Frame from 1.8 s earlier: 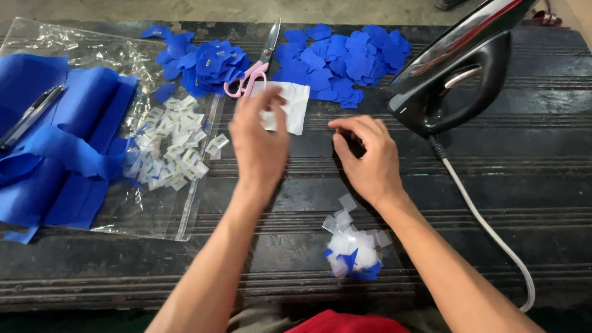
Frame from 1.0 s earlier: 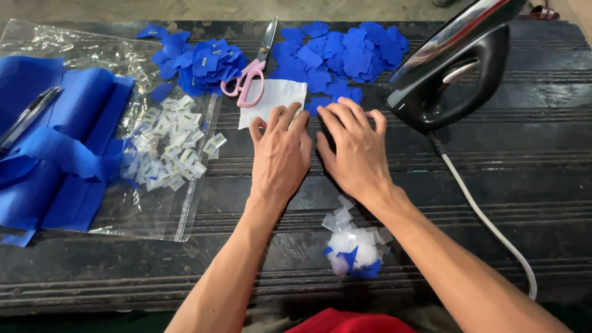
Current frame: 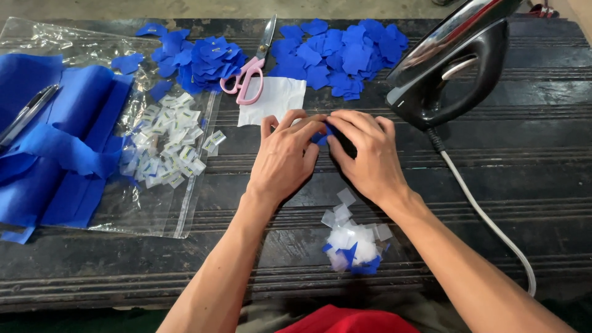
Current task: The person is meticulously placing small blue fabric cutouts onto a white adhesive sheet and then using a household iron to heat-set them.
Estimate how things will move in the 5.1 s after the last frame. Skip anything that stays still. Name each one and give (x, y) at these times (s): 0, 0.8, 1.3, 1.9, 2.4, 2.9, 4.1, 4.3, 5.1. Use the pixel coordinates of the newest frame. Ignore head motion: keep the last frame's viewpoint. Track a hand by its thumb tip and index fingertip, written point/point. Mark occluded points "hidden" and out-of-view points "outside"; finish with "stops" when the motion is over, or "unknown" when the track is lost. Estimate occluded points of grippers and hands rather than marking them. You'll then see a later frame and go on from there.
left hand: (307, 145)/(323, 135) (307, 140)/(319, 141) (308, 141)/(320, 142) (318, 142)/(317, 134) (300, 125)/(306, 118) (226, 139)/(213, 138) (330, 143)/(329, 133) (327, 138)/(328, 131) (330, 143)/(329, 136)
right hand: (330, 137)/(327, 122) (322, 131)/(332, 106) (327, 145)/(329, 133) (332, 142)/(330, 132) (334, 139)/(329, 128) (334, 138)/(329, 128) (329, 143)/(328, 132) (330, 146)/(330, 130) (329, 145)/(330, 140)

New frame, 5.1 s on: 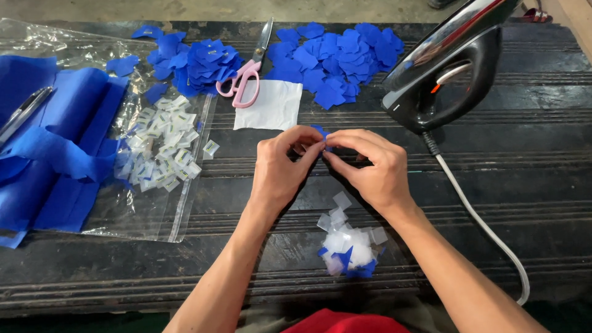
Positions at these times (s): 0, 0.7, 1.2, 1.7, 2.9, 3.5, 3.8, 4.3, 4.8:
left hand: (326, 146)/(324, 140) (310, 145)/(310, 118) stops
right hand: (325, 149)/(325, 144) (321, 142)/(319, 134) (320, 141)/(316, 128) (319, 141)/(317, 127) (320, 142)/(316, 119) stops

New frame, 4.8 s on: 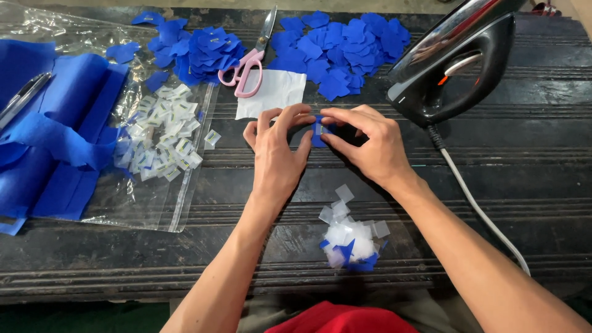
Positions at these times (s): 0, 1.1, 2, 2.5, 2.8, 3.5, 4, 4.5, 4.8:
white square sheet: (271, 93) (271, 93) (271, 93) (271, 93) (271, 93) (275, 103) (290, 97) (321, 120) (324, 125)
left hand: (309, 135)/(310, 108) (315, 134)/(317, 133) (316, 134)/(316, 134) (313, 132)/(314, 116) (284, 128)/(274, 100) (277, 128)/(282, 100) (294, 132)/(297, 108) (312, 129)/(306, 106) (297, 131)/(296, 119)
right hand: (323, 133)/(320, 112) (322, 134)/(321, 110) (325, 133)/(323, 108) (326, 135)/(327, 107) (327, 132)/(330, 107) (344, 114)/(340, 105) (341, 118)/(328, 93) (357, 105)/(337, 112) (358, 107)/(343, 118)

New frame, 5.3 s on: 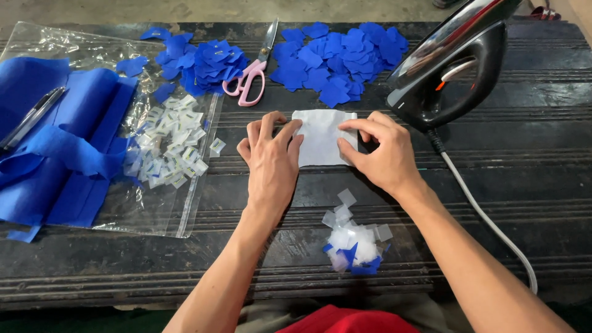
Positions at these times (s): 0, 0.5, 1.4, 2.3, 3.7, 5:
black clothes iron: (450, 65) (450, 65) (450, 65) (453, 65) (400, 136) (400, 136)
left hand: (300, 138)/(299, 126) (310, 140)/(306, 120) (330, 160)/(305, 124) (330, 156)/(308, 122) (331, 161)/(305, 124) (332, 161)/(305, 124)
right hand: (338, 140)/(341, 129) (336, 143)/(344, 130) (343, 142)/(345, 131) (470, 89)/(474, 87) (386, 124)/(405, 110) (387, 128)/(406, 110)

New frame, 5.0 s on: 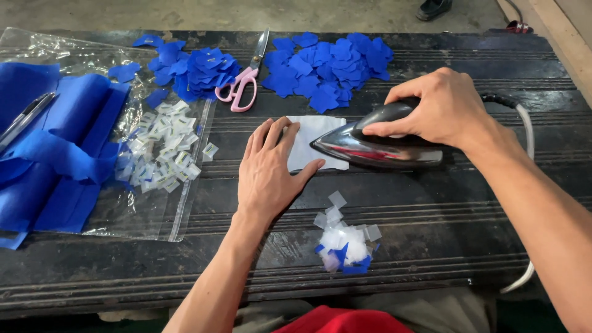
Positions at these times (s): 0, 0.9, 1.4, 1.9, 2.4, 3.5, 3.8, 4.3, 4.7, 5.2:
black clothes iron: (387, 139) (390, 128) (424, 59) (430, 69) stops
white square sheet: (310, 142) (310, 142) (310, 142) (310, 142) (310, 142) (315, 140) (310, 136) (297, 121) (283, 120) (286, 122)
blue fabric cutout: hidden hidden hidden hidden hidden hidden (324, 148) (312, 144) (315, 143) (317, 143)
left hand: (323, 163)/(297, 128) (323, 161)/(297, 125) (322, 161)/(296, 127) (322, 162)/(297, 127) (326, 161)/(298, 123) (316, 156)/(310, 146) (319, 161)/(310, 148) (294, 139)/(295, 137) (293, 149)/(284, 135) (312, 144)/(289, 136)
right hand: (374, 131)/(392, 114) (375, 113)/(400, 100) (457, 31)/(456, 42) (469, 62)/(459, 79) (469, 71)/(496, 89) (347, 135)/(342, 134) (348, 136)/(340, 132) (333, 146)/(324, 143) stops

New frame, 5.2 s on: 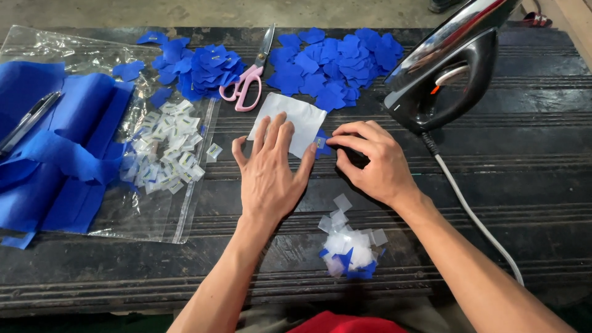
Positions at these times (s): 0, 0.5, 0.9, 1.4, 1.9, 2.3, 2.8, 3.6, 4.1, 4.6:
white square sheet: (290, 123) (285, 120) (282, 117) (278, 118) (272, 113) stops
small translucent label: (320, 142) (320, 142) (320, 142) (320, 142) (320, 142) (318, 149) (317, 149) (317, 149) (316, 150) (335, 185)
left hand: (316, 146)/(293, 137) (314, 143)/(288, 132) (305, 142)/(285, 130) (302, 143)/(280, 128) (305, 151)/(304, 131) (311, 158)/(310, 135) stops
right hand: (339, 148)/(330, 144) (339, 148)/(329, 143) (339, 149)/(329, 144) (340, 149)/(330, 144) (339, 149)/(329, 147) (326, 151)/(327, 142) (322, 151)/(324, 141) (323, 151)/(322, 141) (324, 149)/(323, 145) (339, 181)/(343, 176)

